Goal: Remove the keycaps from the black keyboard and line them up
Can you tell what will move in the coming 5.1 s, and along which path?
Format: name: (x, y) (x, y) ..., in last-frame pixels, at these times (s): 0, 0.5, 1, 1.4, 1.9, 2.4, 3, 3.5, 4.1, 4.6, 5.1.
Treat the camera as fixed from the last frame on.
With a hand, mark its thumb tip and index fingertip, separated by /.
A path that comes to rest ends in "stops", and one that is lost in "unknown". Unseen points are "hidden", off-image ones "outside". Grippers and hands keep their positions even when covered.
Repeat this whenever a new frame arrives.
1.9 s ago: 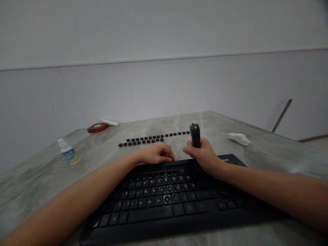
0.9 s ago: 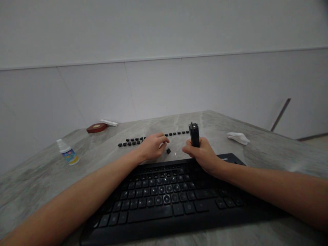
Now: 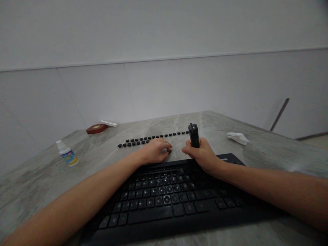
black keycap: (169, 150) (167, 146) (167, 142) (167, 140) stops
left hand: (168, 152)/(171, 154) (167, 149)/(172, 134) (166, 143)/(166, 140) (166, 144)/(167, 141) (163, 144)/(166, 139) (157, 143)/(168, 134) (157, 144)/(168, 135) (159, 141)/(166, 132) (159, 141)/(166, 135) (160, 141)/(165, 136) (163, 143)/(168, 140)

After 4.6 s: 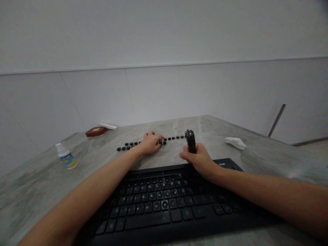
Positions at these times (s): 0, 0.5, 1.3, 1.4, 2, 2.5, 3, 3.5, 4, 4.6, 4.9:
black multi-tool: (191, 143) (191, 143) (185, 189) (190, 199) (198, 203) (193, 202) (193, 203) (191, 210) (189, 212) (195, 204) (195, 207)
left hand: (159, 145)/(164, 140) (162, 147)/(167, 144) (170, 166)/(177, 170) (168, 171)/(177, 173) (176, 178)/(179, 177) (176, 181)/(176, 179) (176, 180)/(176, 177) (177, 183)/(177, 180) (177, 184)/(176, 182) (176, 184)/(176, 181) (178, 182)/(176, 180)
right hand: (180, 154)/(192, 159) (180, 154)/(192, 160) (185, 180)/(189, 181) (187, 185)/(189, 186) (189, 183)/(196, 190) (188, 185)/(193, 190) (189, 187)/(191, 190) (187, 188)/(192, 191) (185, 186)/(189, 192) (192, 186)/(192, 185) (191, 190)/(193, 187)

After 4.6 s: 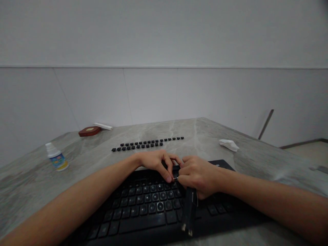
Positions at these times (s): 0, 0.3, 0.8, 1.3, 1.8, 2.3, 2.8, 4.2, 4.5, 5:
black multi-tool: (190, 204) (190, 207) (187, 207) (183, 185) (182, 175) (181, 171) (183, 171) (182, 176) (180, 164) (181, 162)
left hand: (172, 185)/(172, 182) (173, 182)/(172, 181) (174, 183)/(172, 181) (175, 178)/(177, 176) (175, 176)/(178, 176) (176, 175)/(175, 175) (175, 174)/(176, 175) (173, 177)/(179, 174) (172, 176)/(174, 173) (177, 180)/(176, 175)
right hand: (188, 187)/(187, 186) (186, 190)/(188, 188) (186, 188)/(187, 188) (184, 180)/(188, 184) (183, 178)/(189, 182) (183, 175)/(190, 178) (183, 175)/(189, 181) (184, 179)/(185, 182) (179, 171)/(177, 175) (180, 170)/(177, 175)

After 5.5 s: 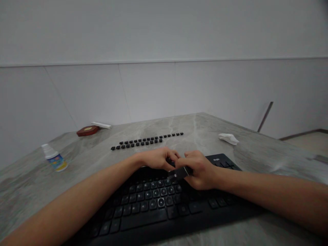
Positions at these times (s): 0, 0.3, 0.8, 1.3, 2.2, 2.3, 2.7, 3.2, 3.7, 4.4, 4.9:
black multi-tool: (181, 173) (182, 182) (185, 193) (189, 164) (197, 148) stops
black keycap: hidden hidden hidden hidden (173, 167) (173, 167) (174, 159) (169, 152) (169, 146) (168, 143) (165, 140)
left hand: (179, 175)/(178, 176) (179, 177)/(179, 177) (181, 178)/(181, 176) (178, 176)/(181, 175) (172, 171)/(176, 168) (171, 171)/(175, 167) (173, 163)/(174, 158) (169, 156)/(168, 156) (159, 151)/(169, 146) (158, 151)/(170, 133) (156, 149)/(167, 132)
right hand: (182, 171)/(181, 176) (184, 175)/(181, 179) (187, 180)/(179, 181) (186, 165)/(186, 174) (189, 156)/(184, 162) stops

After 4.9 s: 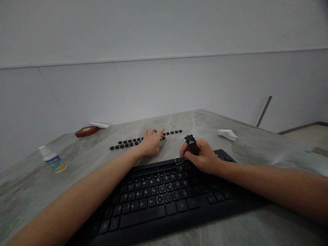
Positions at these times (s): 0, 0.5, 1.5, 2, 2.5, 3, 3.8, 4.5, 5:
black multi-tool: (193, 146) (192, 146) (192, 147) (191, 147) (190, 147) (190, 152) (197, 196) (187, 158) (193, 174)
left hand: (155, 147)/(166, 130) (154, 147)/(165, 130) (153, 146)/(162, 129) (154, 148)/(167, 131) (153, 149)/(166, 132) (157, 147)/(170, 139) (175, 169)/(174, 165) (178, 166)/(173, 165) (178, 165)/(170, 165)
right hand: (186, 153)/(182, 159) (186, 153)/(182, 159) (186, 153)/(182, 161) (186, 154)/(181, 161) (186, 154)/(181, 161) (186, 158)/(182, 165) (189, 181)/(195, 179) (186, 163)/(185, 170) (192, 172)/(188, 178)

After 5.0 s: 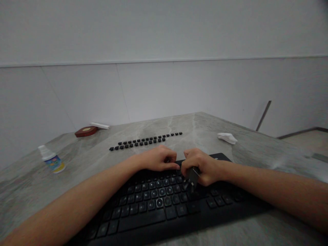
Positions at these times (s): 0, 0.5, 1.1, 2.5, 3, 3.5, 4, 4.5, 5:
black multi-tool: (193, 177) (187, 153) (193, 175) (195, 196) (195, 180) (200, 137) (200, 136) (199, 139) (199, 141)
left hand: (178, 168)/(170, 167) (178, 167)/(172, 167) (180, 168)/(171, 168) (180, 174)/(180, 184) (180, 172)/(185, 178) (175, 163)/(186, 155) (175, 164)/(174, 164) (172, 164)/(177, 162) (175, 167)/(178, 162)
right hand: (193, 175)/(188, 181) (185, 163)/(184, 172) (189, 170)/(187, 175) (189, 184)/(191, 181) (188, 171)/(188, 174) (190, 147)/(186, 151) (190, 146)/(187, 151) (190, 147)/(186, 153) (190, 148)/(185, 154)

